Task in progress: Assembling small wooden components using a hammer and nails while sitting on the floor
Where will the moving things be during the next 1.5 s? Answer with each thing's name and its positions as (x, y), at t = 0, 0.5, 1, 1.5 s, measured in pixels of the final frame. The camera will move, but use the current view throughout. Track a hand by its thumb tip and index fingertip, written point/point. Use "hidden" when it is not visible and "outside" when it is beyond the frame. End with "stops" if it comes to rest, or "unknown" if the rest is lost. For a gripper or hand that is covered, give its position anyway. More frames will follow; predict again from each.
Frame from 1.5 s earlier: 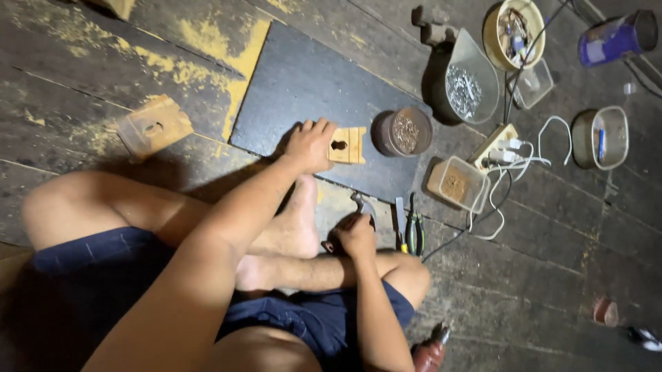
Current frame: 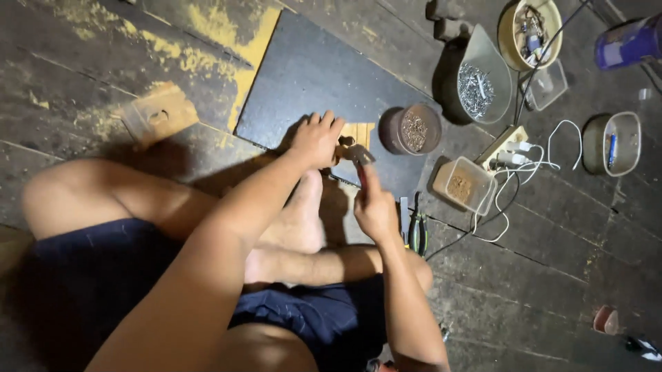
claw hammer with red and black handle: (366, 178) (366, 177) (367, 176) (374, 197)
right hand: (363, 195)/(364, 163) (362, 199)/(364, 168) (357, 204)/(360, 178) (361, 211)/(380, 184)

